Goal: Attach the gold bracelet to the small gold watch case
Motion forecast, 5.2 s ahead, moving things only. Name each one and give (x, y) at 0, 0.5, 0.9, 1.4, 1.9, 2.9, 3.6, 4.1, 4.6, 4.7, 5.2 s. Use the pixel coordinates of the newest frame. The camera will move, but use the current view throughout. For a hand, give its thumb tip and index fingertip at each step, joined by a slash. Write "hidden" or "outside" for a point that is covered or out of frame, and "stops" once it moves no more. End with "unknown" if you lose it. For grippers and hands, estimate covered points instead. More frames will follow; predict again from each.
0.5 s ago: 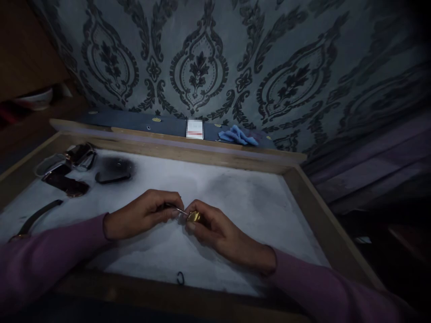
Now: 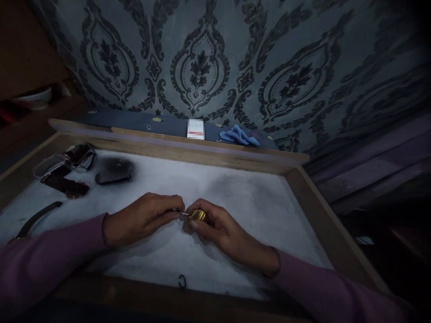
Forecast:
small gold watch case: (197, 215) (197, 215) (198, 215) (198, 215) (198, 215) (197, 218) (197, 219) (197, 213) (195, 203) (198, 202) (196, 207)
thin metal spring bar tool: (181, 213) (182, 215) (182, 215) (184, 214) (184, 216) (183, 216) (184, 221) (180, 212) (183, 209) (182, 204) (185, 204)
left hand: (183, 214)/(182, 224) (180, 215)/(181, 227) (181, 216)/(181, 228) (183, 215)/(182, 226) (182, 216)/(181, 227) (185, 217)/(185, 230) (184, 220)/(187, 233) (183, 212)/(179, 224) (187, 211)/(184, 224) (185, 208)/(179, 222) (186, 205)/(182, 221)
right hand: (187, 221)/(186, 221) (189, 221)/(187, 223) (189, 221)/(188, 224) (190, 219)/(188, 222) (190, 221)/(187, 222) (188, 222)/(187, 228) (186, 224)/(185, 229) (190, 215)/(185, 219) (199, 201)/(185, 195) (198, 204)/(187, 194) (190, 218)/(186, 201)

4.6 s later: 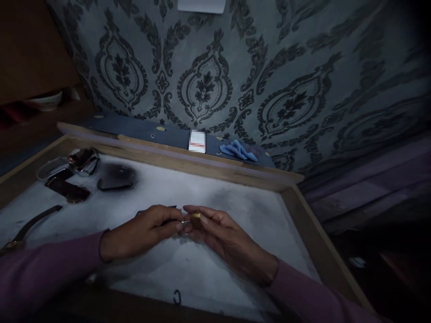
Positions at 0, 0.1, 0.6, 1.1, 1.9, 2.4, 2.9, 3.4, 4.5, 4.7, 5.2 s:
small gold watch case: (195, 217) (198, 216) (196, 221) (191, 224) (191, 226) (192, 227) (201, 225) (208, 226) (201, 228) stops
thin metal spring bar tool: (183, 222) (182, 216) (185, 217) (183, 220) (183, 221) (183, 222) hidden hidden (193, 228) stops
left hand: (187, 225)/(183, 237) (186, 221)/(178, 234) (187, 219)/(181, 234) (183, 223)/(180, 236) (183, 225)/(178, 237) (185, 225)/(179, 237) (186, 224)/(180, 236) (191, 229)/(184, 243) (198, 231)/(195, 247) stops
right hand: (199, 216)/(185, 208) (199, 219)/(187, 207) (190, 232)/(186, 215) (184, 236)/(185, 220) (184, 238)/(184, 223) (188, 234)/(184, 226) (191, 229)/(197, 229) (206, 210)/(195, 223) (202, 197)/(196, 225) stops

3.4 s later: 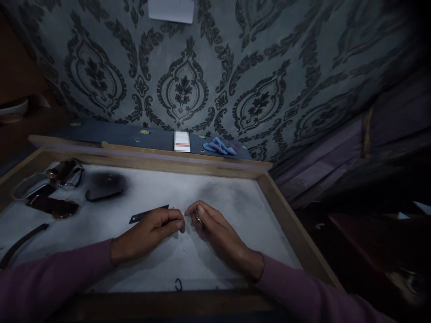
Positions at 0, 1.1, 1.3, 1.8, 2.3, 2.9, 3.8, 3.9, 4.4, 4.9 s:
small gold watch case: (199, 218) (193, 221) (194, 221) (193, 220) (192, 220) (190, 222) (185, 219) (185, 219) (182, 218) (181, 223)
thin metal spring bar tool: hidden (186, 222) (187, 222) (187, 222) (185, 221) (184, 222) (174, 217) (174, 217) hidden hidden
left hand: (184, 223)/(180, 236) (191, 223)/(190, 238) (191, 224)/(190, 238) (191, 224)/(190, 237) (189, 221)/(187, 235) (189, 223)/(185, 237) (194, 218)/(181, 223) (194, 220)/(180, 225) (147, 192)/(146, 199) (145, 196)/(145, 199)
right hand: (195, 204)/(187, 217) (191, 193)/(189, 218) (190, 194)/(188, 219) (189, 194)/(187, 219) (186, 196)/(186, 218) (184, 198)/(187, 220) (185, 203)/(186, 215) (185, 203)/(185, 215) (179, 212)/(176, 213) (175, 226)/(176, 220)

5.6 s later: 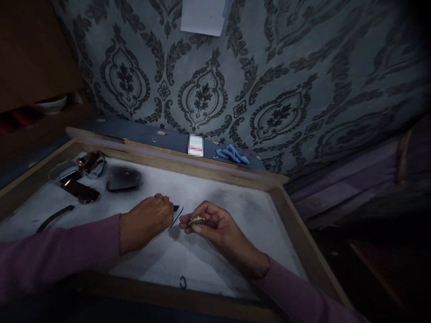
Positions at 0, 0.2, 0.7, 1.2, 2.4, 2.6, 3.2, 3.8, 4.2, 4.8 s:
small gold watch case: (197, 221) (198, 220) (199, 211) stops
flat black cutter blade: (175, 207) (176, 205) hidden hidden hidden hidden hidden (185, 207) stops
left hand: (156, 214)/(160, 218) (157, 207)/(163, 210) (167, 213)/(174, 226) (166, 214)/(175, 222) (167, 227)/(178, 229) (165, 227)/(180, 228) (169, 225)/(179, 226) (164, 218)/(177, 223) (165, 222)/(176, 226) (162, 224)/(176, 227)
right hand: (191, 226)/(193, 220) (192, 226)/(195, 220) (195, 214)/(188, 208) stops

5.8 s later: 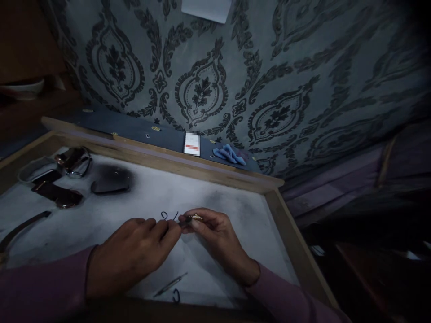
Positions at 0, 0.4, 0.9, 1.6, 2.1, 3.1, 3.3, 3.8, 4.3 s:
small gold watch case: (195, 218) (195, 218) (193, 220) (186, 220) (184, 226) (197, 216) (197, 215) (196, 215) (193, 217)
flat black cutter blade: (184, 223) (183, 223) (179, 221) (173, 209) (174, 211) (179, 217) (181, 217) stops
left hand: (158, 235)/(171, 237) (154, 238)/(170, 240) (155, 231)/(170, 238) (183, 218)/(180, 224) (186, 230)/(186, 224) (167, 224)/(170, 233) (156, 228)/(168, 229) (157, 229)/(170, 229) (157, 232)/(170, 229)
right hand: (190, 220)/(183, 218) (190, 221)/(182, 217) (189, 220)/(182, 214) (191, 215)/(182, 209) (189, 217)/(178, 210) (194, 217)/(190, 212) (193, 216)/(186, 213) (190, 218)/(185, 215) (188, 219)/(181, 214)

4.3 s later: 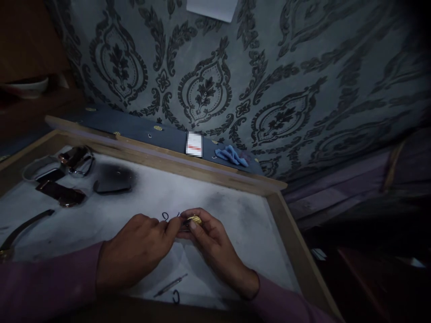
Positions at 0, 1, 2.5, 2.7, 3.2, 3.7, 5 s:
left hand: (157, 233)/(171, 230) (156, 235)/(172, 231) (162, 226)/(164, 233) (165, 226)/(165, 233) stops
right hand: (189, 221)/(183, 216) (186, 223)/(180, 223) (186, 225)/(181, 220) (186, 224)/(182, 220) (186, 225)/(181, 221) (185, 226)/(179, 222) (187, 227)/(181, 224)

